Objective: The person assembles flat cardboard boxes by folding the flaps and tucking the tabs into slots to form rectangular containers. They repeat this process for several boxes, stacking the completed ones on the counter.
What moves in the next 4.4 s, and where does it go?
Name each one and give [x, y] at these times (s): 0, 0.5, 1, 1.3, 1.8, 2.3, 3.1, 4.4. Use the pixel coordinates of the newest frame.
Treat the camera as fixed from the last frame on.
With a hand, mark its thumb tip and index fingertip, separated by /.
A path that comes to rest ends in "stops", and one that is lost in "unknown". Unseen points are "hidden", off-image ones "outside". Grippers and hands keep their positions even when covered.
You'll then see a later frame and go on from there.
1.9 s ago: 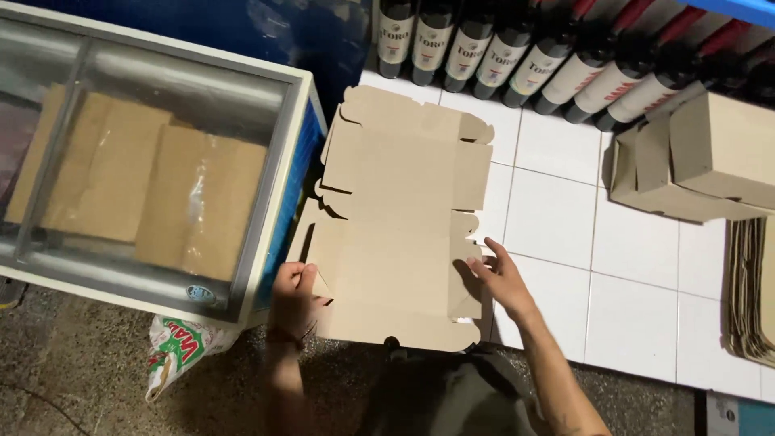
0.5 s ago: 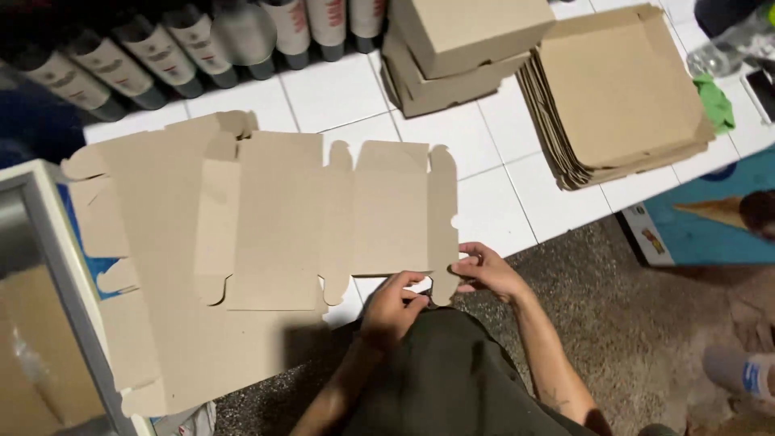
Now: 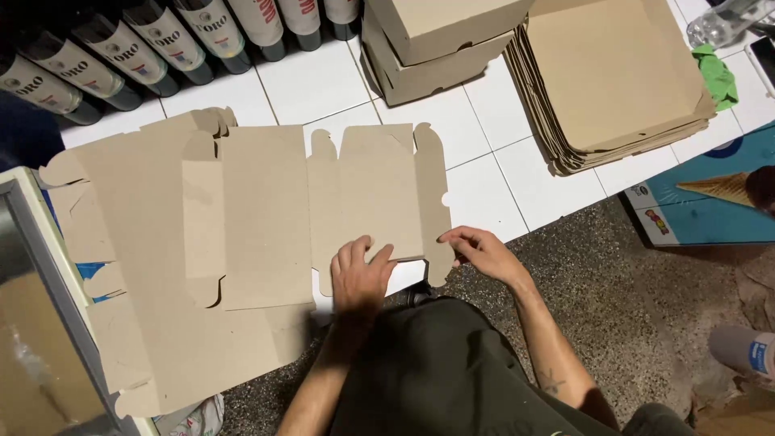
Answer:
brown cardboard folding box: [320, 216] [317, 215] [309, 215] [314, 215] [340, 221] [343, 219] [337, 219] [352, 224]
left hand: [395, 263]/[387, 252] [395, 252]/[389, 254] [396, 252]/[394, 255] [404, 261]/[403, 263] [411, 203]/[406, 203] [390, 135]/[387, 125] [391, 152]/[391, 148] [333, 161]/[325, 153]
right hand: [456, 244]/[443, 241] [433, 256]/[433, 253] [417, 257]/[420, 254] [428, 251]/[432, 248] [432, 152]/[458, 131] [446, 138]/[443, 133] [435, 126]/[427, 129] [429, 142]/[416, 130]

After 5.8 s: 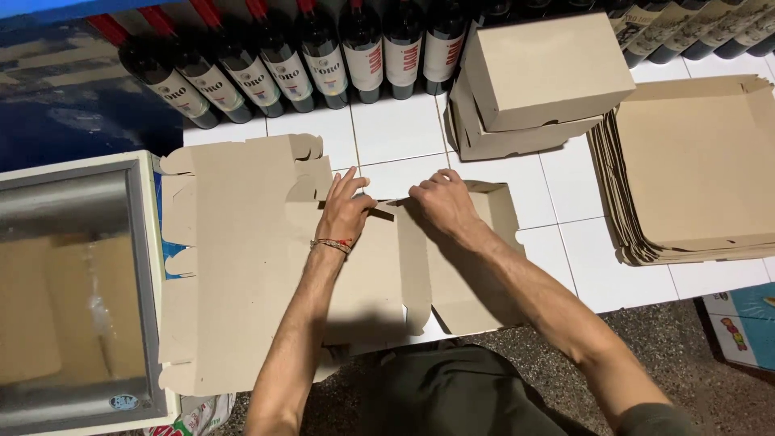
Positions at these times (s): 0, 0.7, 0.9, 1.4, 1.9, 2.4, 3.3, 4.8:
brown cardboard folding box: [397, 266] [400, 266] [402, 267] [408, 259] [407, 248] [405, 243] stops
left hand: [370, 210]/[374, 206] [371, 196]/[375, 190] [361, 228]/[358, 214] [382, 337]/[377, 311] [378, 317]/[370, 314] [379, 294]/[371, 297] [391, 305]/[388, 301] [348, 309]/[342, 312]
right hand: [422, 197]/[416, 196] [404, 196]/[396, 194] [411, 212]/[402, 204] [421, 329]/[412, 317] [417, 300]/[418, 295] [420, 295]/[416, 290] [415, 293]/[416, 282] [385, 293]/[384, 293]

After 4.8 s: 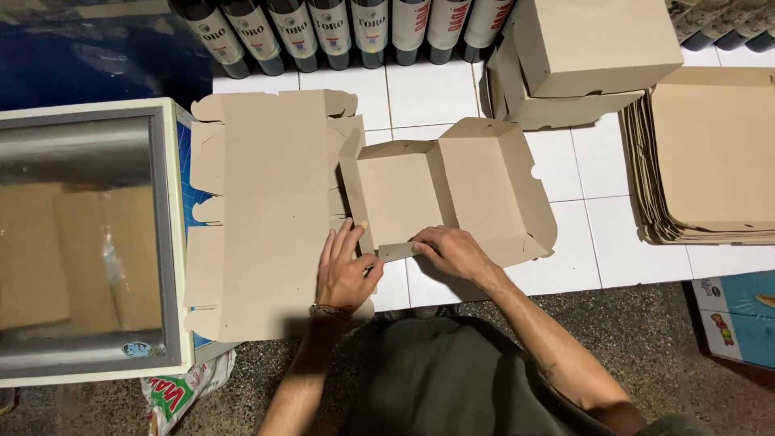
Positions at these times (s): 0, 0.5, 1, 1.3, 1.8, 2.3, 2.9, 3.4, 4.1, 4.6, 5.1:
brown cardboard folding box: [446, 194] [448, 194] [441, 196] [442, 193] [440, 192] [445, 191] [446, 203] [443, 206] [454, 209] [454, 214] [473, 218]
left hand: [382, 259]/[375, 263] [382, 260]/[375, 265] [383, 268]/[375, 274] [386, 270]/[379, 277] [390, 271]/[383, 272] [399, 265]/[391, 261] [356, 197]/[330, 177] [337, 195]/[339, 184] [358, 193]/[364, 187] [366, 192]/[365, 181] [377, 201]/[379, 194]
right hand: [418, 246]/[416, 247] [411, 252]/[408, 246] [401, 251]/[400, 252] [399, 253]/[398, 251] [395, 256]/[397, 257] [401, 261]/[401, 259] [404, 265]/[409, 259] [389, 179]/[378, 173] [387, 183]/[379, 178] [464, 283]/[462, 289] [569, 258]/[551, 260]

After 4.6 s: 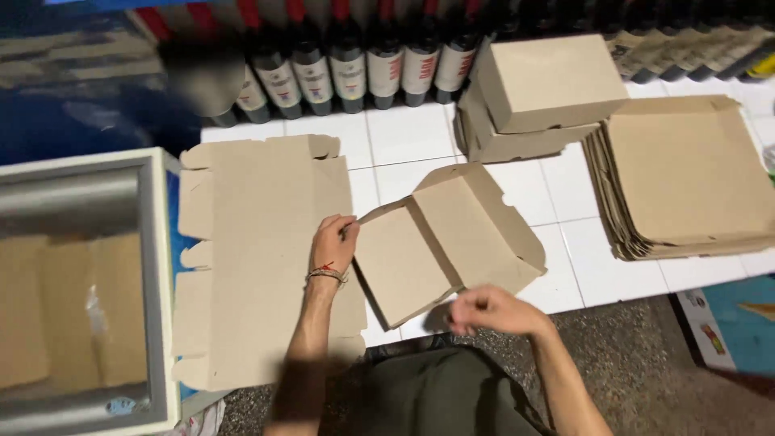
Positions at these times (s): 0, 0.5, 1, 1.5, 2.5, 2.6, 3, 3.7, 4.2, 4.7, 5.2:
brown cardboard folding box: [441, 242] [452, 247] [461, 235] [444, 229] [439, 232] [438, 233] [439, 232] [434, 230] [451, 227] [431, 254] [428, 256]
left hand: [355, 227]/[353, 216] [366, 234]/[368, 228] [387, 231]/[382, 219] [532, 295]/[527, 259] [525, 265]/[514, 273] [524, 263]/[511, 272] [525, 253]/[514, 265] [513, 271]/[513, 263] [478, 284]/[472, 275] [364, 280]/[361, 272] [372, 248]/[363, 242]
right hand: [455, 309]/[453, 315] [551, 278]/[536, 281] [553, 257]/[566, 247] [580, 255]/[547, 246] [563, 260]/[565, 257] [560, 259]/[563, 254] [561, 250]/[563, 247] [545, 251]/[554, 226] [542, 245]/[546, 219] [483, 310]/[501, 246] [470, 287]/[478, 287]

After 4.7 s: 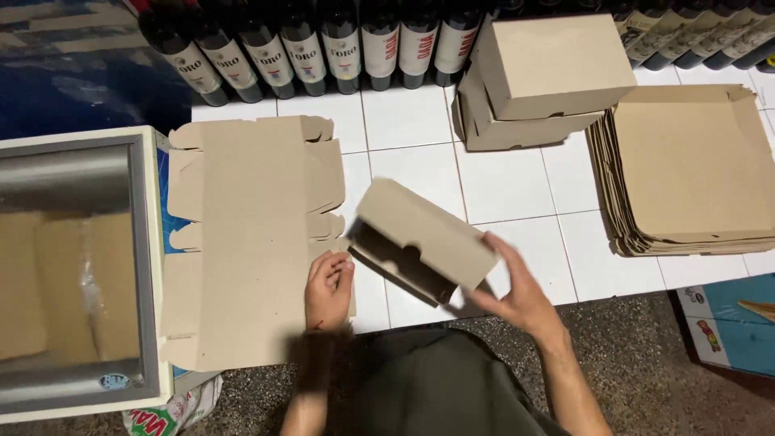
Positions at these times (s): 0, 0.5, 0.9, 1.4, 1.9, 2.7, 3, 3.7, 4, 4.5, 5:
brown cardboard folding box: [421, 240] [419, 242] [427, 248] [463, 249] [533, 205] [552, 174] stops
left hand: [351, 265]/[348, 257] [358, 233]/[351, 226] [370, 245]/[362, 239] [417, 258]/[399, 246] [499, 242]/[486, 225] [410, 258]/[407, 255] [280, 292]/[268, 284] [215, 307]/[173, 302] [211, 308]/[175, 301] [193, 304]/[186, 308] [167, 303]/[174, 309]
right hand: [469, 300]/[491, 235] [459, 276]/[468, 276] [455, 283]/[471, 288] [512, 280]/[513, 284] [579, 223]/[565, 234] [531, 236]/[516, 235] [429, 262]/[419, 264] [324, 280]/[355, 252] [326, 280]/[355, 253] [319, 285]/[345, 260] [318, 283]/[335, 299]

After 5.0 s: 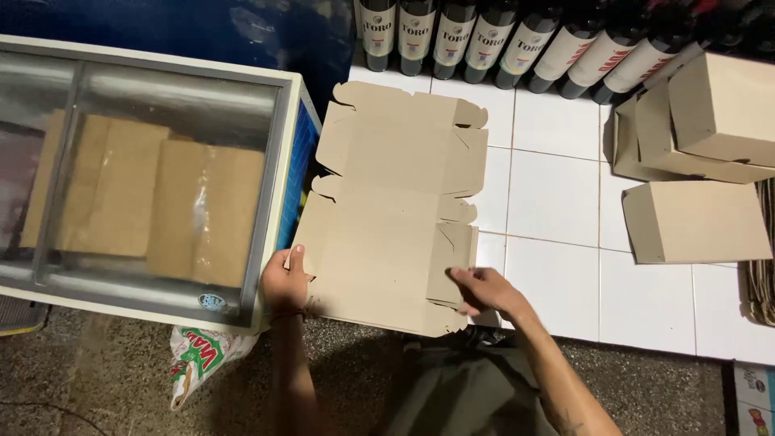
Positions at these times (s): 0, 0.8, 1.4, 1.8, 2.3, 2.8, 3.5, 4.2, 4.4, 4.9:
brown cardboard folding box: [390, 206] [395, 227] [441, 249] [470, 249] [485, 217] [505, 212] [499, 209] [497, 212] [497, 212] [487, 213]
left hand: [301, 248]/[302, 255] [313, 270]/[312, 271] [413, 358]/[413, 352] [470, 365]/[467, 358] [550, 291]/[537, 308] [574, 302]/[561, 291] [553, 268]/[539, 269] [558, 269]/[546, 275] [549, 266]/[540, 269] [552, 270]/[545, 272]
right hand: [452, 268]/[459, 288] [482, 291]/[481, 292] [557, 286]/[548, 260] [590, 260]/[593, 257] [639, 277]/[627, 233] [594, 293]/[588, 288] [600, 286]/[603, 274] [601, 286]/[601, 280] [597, 284]/[592, 278] [570, 286]/[569, 281]

